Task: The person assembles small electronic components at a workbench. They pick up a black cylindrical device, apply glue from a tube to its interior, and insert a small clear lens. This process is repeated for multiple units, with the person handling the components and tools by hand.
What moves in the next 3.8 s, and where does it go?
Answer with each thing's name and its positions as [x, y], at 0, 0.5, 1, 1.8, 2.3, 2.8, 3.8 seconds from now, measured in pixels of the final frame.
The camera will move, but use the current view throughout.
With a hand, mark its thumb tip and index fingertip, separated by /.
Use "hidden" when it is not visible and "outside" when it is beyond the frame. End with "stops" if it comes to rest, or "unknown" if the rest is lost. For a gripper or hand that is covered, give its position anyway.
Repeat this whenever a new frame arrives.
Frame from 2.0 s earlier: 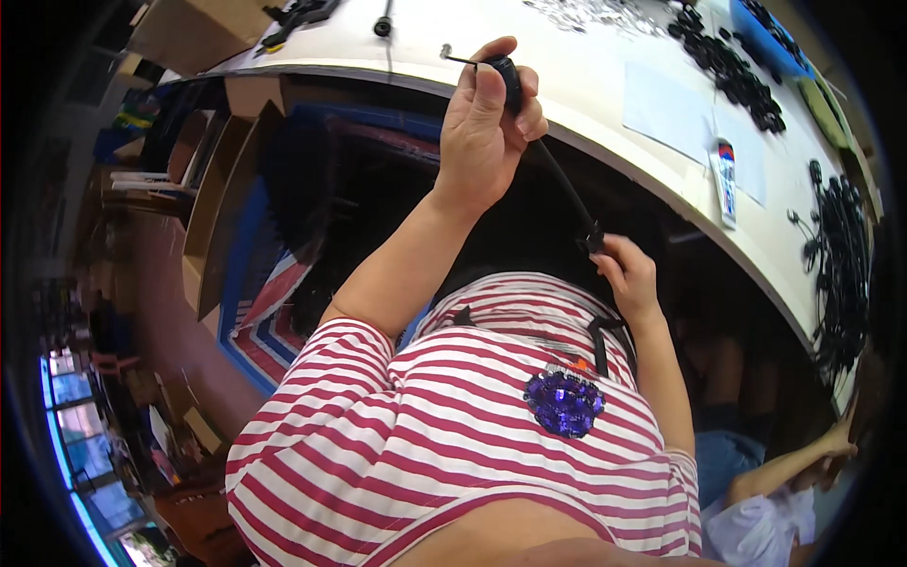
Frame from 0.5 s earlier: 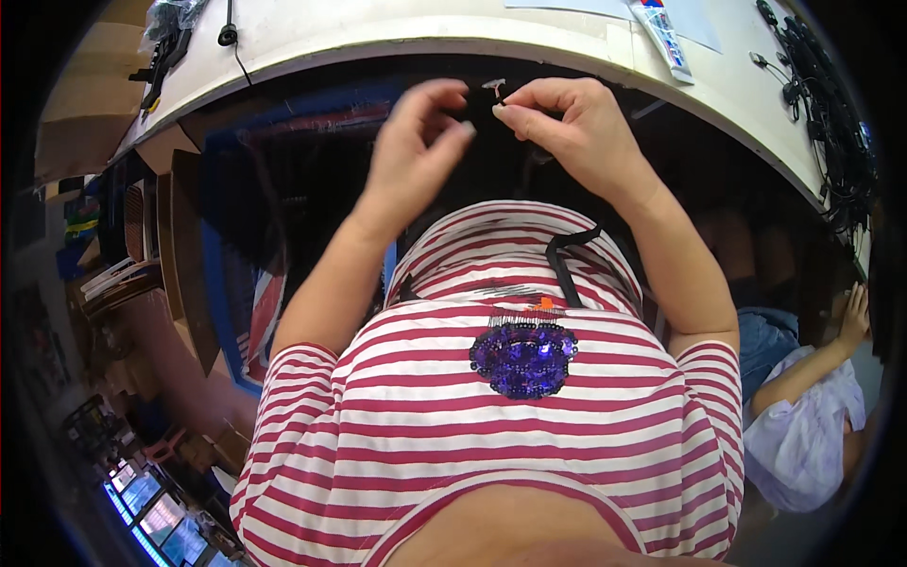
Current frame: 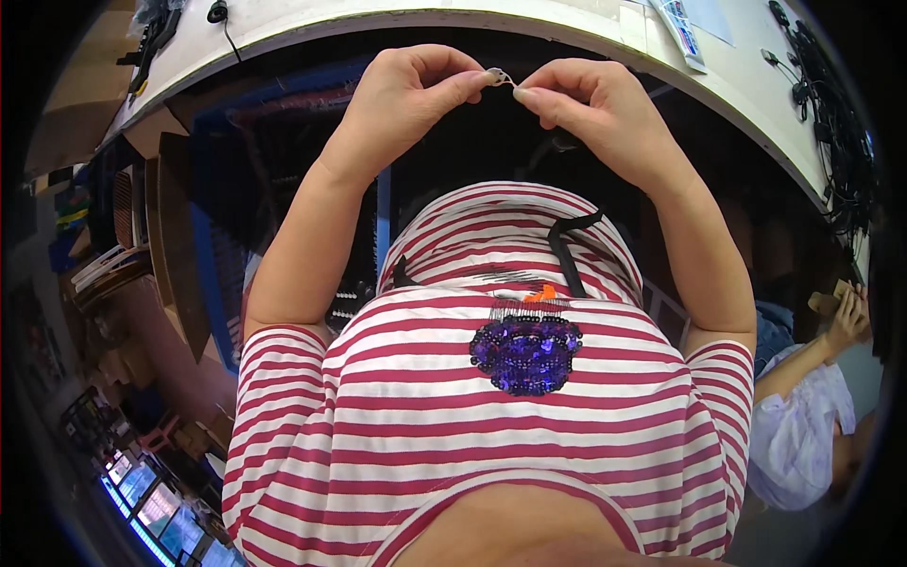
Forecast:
black gooseneck lamp with LED and cable: [556, 139] [573, 154] [584, 148] [589, 150] [569, 157] [569, 153] [566, 130]
left hand: [484, 81]/[484, 79] [496, 96]/[490, 90] [503, 103]/[497, 100] [513, 114]/[518, 111] [511, 112]/[516, 109] [514, 110]/[522, 107] [518, 92]/[529, 87]
right hand: [530, 97]/[530, 104] [540, 102]/[532, 118] [545, 105]/[538, 113] [554, 107]/[544, 116] [555, 110]/[540, 122] [560, 106]/[542, 116] [557, 100]/[547, 84]

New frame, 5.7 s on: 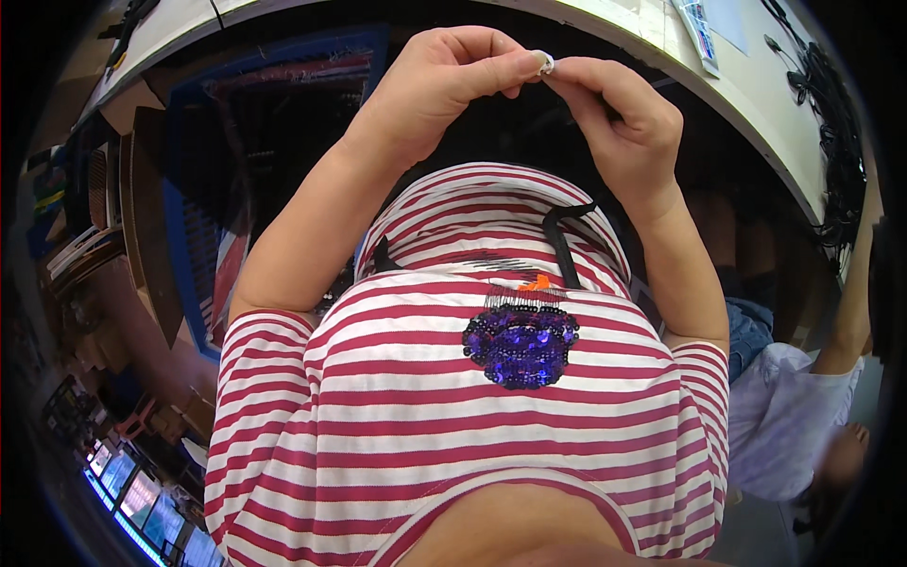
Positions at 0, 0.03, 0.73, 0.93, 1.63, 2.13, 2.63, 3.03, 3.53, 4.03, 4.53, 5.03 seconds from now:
black gooseneck lamp with LED and cable: [547, 99] [548, 99] [504, 48] [494, 26] [533, 29] [548, 52] [550, 54] [553, 57] [552, 52] [547, 23] [561, 65] [560, 91]
white glue tube: [697, 30] [697, 30] [697, 30] [697, 30] [598, 83] [605, 105] [604, 109] [606, 112] [604, 108] outside [662, 38] [662, 56]
left hand: [533, 61]/[535, 70] [532, 59]/[535, 68] [550, 72]/[542, 63] [547, 47]/[535, 40] [593, 56]/[593, 42] [602, 89]/[601, 64] [609, 93]/[601, 72] [604, 92]/[599, 79] [605, 84]/[602, 69] [609, 61]/[601, 44] [609, 101]/[603, 89] [605, 126]/[597, 113]
right hand: [561, 83]/[557, 64] [561, 80]/[556, 60] [595, 102]/[583, 86] outside [605, 56]/[609, 67] [602, 72]/[611, 88] [603, 73]/[603, 85] [605, 75]/[612, 95] [606, 64]/[617, 90] outside [630, 62]/[621, 50] [653, 59]/[642, 49]

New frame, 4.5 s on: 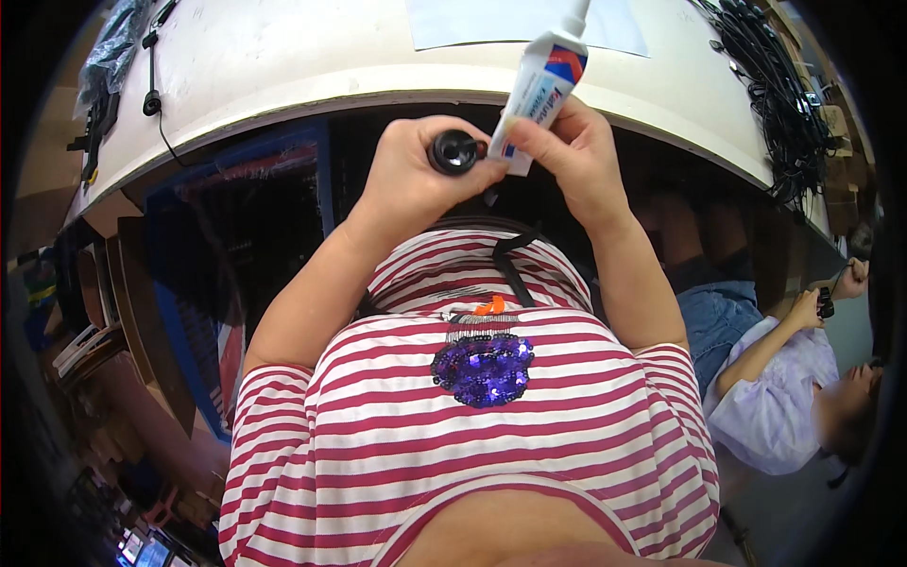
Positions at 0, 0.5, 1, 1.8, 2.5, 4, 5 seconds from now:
black gooseneck lamp with LED and cable: [453, 153] [461, 174] [466, 177] [445, 132] [455, 146] [415, 140] [447, 152]
white glue tube: [541, 88] [546, 107] [560, 112] [511, 157] [510, 174] [629, 192] [569, 202]
left hand: [502, 173]/[497, 161] [507, 195]/[499, 183] [513, 200]/[510, 176] [505, 148]/[503, 132] [513, 163]/[505, 145] [462, 154]/[451, 151] [456, 174]/[488, 154]
right hand: [511, 131]/[505, 118] [532, 119]/[523, 109] [561, 94]/[541, 103] [508, 132]/[517, 136] [501, 151]/[517, 159] [606, 124]/[624, 194] [529, 139]/[558, 203]

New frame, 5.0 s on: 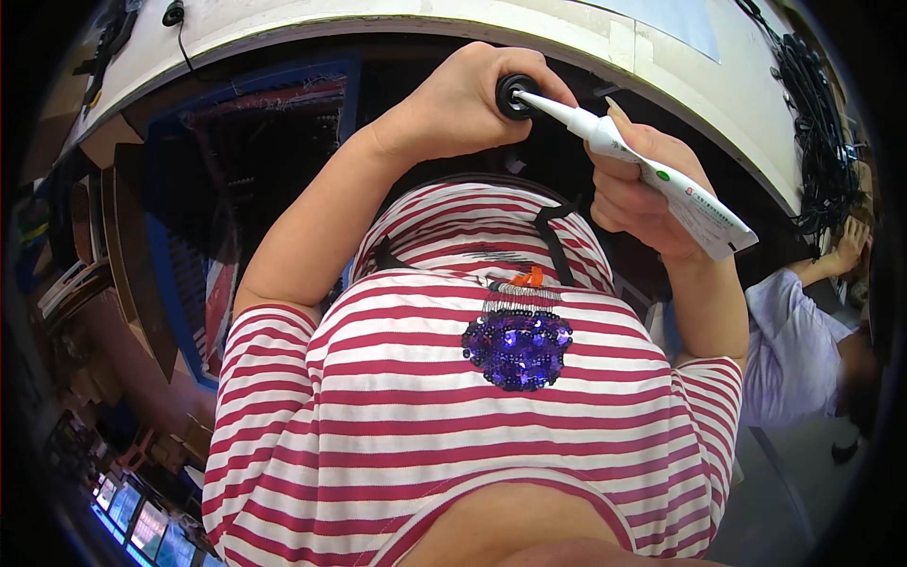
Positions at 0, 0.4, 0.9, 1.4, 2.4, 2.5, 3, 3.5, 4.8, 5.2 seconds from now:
black gooseneck lamp with LED and cable: [517, 96] [517, 100] [520, 98] [521, 72] [536, 20] [537, 20] [554, 44] [506, 21] outside [547, 9]
white glue tube: [656, 176] [641, 181] [646, 178] [679, 153] [675, 45] stops
small clear lens: hidden hidden hidden hidden hidden hidden hidden hidden outside [558, 5]
left hand: [521, 121]/[561, 109] [521, 124]/[558, 108] [527, 124]/[558, 108] [552, 117]/[564, 80] [601, 33]/outside [608, 29]/outside [625, 68]/outside [549, 19]/outside [527, 19]/[536, 5] [547, 41]/[565, 21]
right hand: [620, 103]/[638, 174] [600, 104]/[603, 161] [597, 107]/[587, 145] [672, 82]/[645, 112] [496, 137]/[487, 125] [501, 132]/[495, 133] [500, 134]/[499, 135] [529, 149]/[532, 144] outside outside

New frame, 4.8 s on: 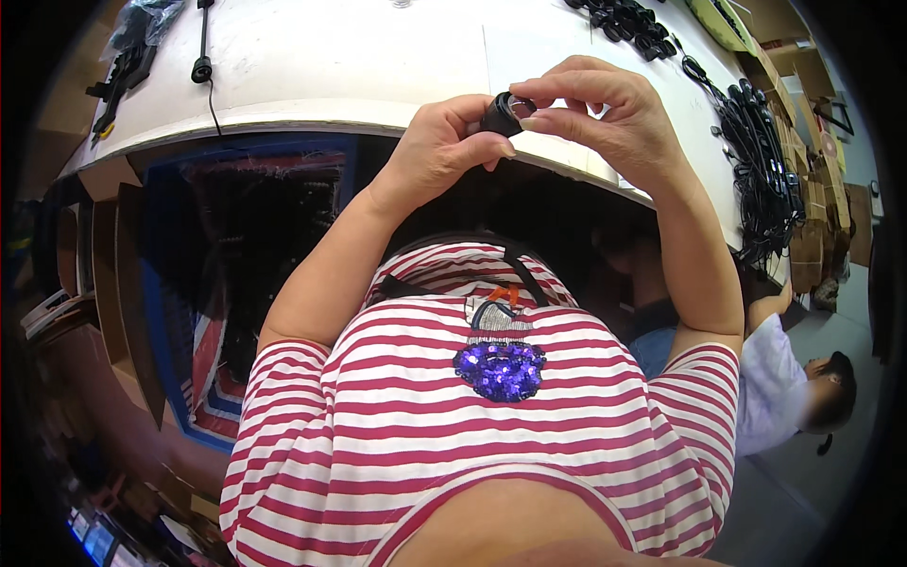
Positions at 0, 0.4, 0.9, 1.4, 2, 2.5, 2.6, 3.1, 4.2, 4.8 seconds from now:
black gooseneck lamp with LED and cable: [502, 116] [527, 130] [498, 113] [517, 124] [540, 140] [546, 148] [547, 147] [558, 152] [555, 152] [557, 138]
small clear lens: [522, 108] [535, 126] [507, 106] hidden hidden hidden hidden hidden hidden hidden
black ring cap: hidden hidden [610, 31] [547, 113] [566, 132] [574, 142] [574, 142] [582, 146] [579, 147] [579, 128]
left hand: [513, 145]/[519, 127] [525, 159]/[538, 138] [500, 145]/[514, 124] [527, 151]/[525, 142] [550, 174]/[551, 156] [556, 178]/[548, 169] [558, 178]/[548, 170] [560, 189]/[556, 172] [564, 189]/[557, 170] [560, 169]/[557, 143]
right hand: [535, 124]/[518, 93] [591, 95]/[577, 68] [609, 43]/[614, 39] [557, 137]/[552, 86] [566, 158]/[564, 119] [576, 171]/[573, 125] [575, 172]/[571, 124] [579, 175]/[577, 127] [574, 167]/[584, 135] [576, 149]/[584, 119]

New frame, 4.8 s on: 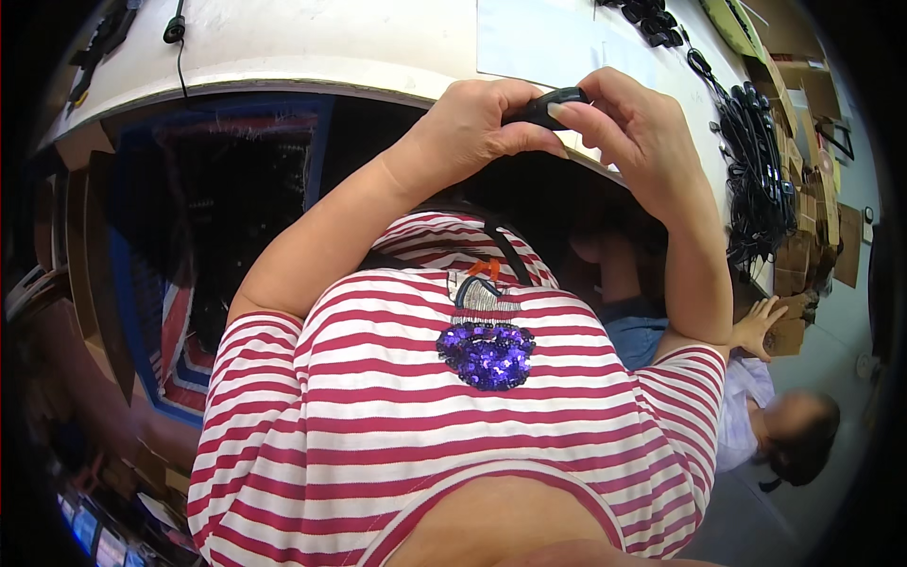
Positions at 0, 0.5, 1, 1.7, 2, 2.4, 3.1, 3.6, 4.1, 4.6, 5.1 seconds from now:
black gooseneck lamp with LED and cable: [546, 111] [497, 39] [453, 1] [708, 94] [743, 123] [768, 147] hidden hidden hidden hidden hidden
black ring cap: [572, 102] [506, 9] outside hidden hidden hidden hidden hidden hidden hidden hidden
second black gooseneck lamp with LED and cable: [174, 28] [174, 28] [174, 28] [174, 28] [174, 28] [174, 28] [174, 28] [174, 28] [174, 28] outside hidden
left hand: [547, 145]/[546, 117] [492, 34]/[541, 55] outside [533, 80]/[554, 47] [541, 106]/[564, 75] [533, 123]/[550, 96] [529, 510]/[599, 552] [346, 190]/[335, 155] [184, 136]/[173, 113] [166, 7]/outside unknown
right hand: [566, 124]/[578, 94] [548, 127]/[560, 97] [484, 175]/[471, 158] unknown

